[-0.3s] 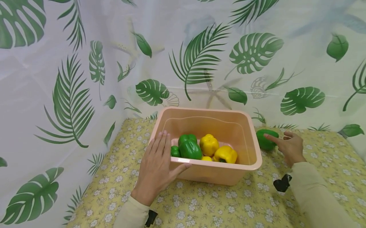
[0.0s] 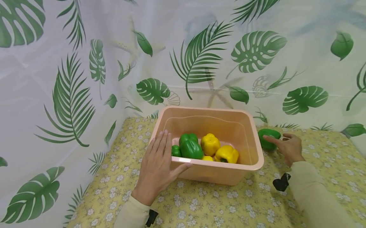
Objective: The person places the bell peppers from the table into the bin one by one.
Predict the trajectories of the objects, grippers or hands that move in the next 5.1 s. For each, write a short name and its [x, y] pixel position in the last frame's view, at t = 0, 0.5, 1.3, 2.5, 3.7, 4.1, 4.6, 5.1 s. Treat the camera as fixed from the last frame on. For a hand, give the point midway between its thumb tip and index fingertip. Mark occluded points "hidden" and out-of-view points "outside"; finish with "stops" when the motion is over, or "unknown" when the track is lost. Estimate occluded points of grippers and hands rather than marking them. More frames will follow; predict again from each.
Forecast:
green bell pepper: [268, 139] [268, 139] [268, 139] [274, 133] [275, 111] [270, 108] [266, 108] [265, 110]
right hand: [273, 132] [271, 133] [270, 134] [276, 129] [279, 112] [274, 108] [269, 109] [267, 110]

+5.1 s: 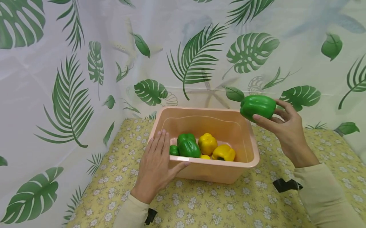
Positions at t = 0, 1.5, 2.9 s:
green bell pepper: [258, 108] [235, 143] [235, 143]
peach plastic bin: [204, 144] [204, 144] [221, 143]
left hand: [184, 144] [184, 144] [177, 127]
right hand: [262, 109] [266, 106] [263, 128]

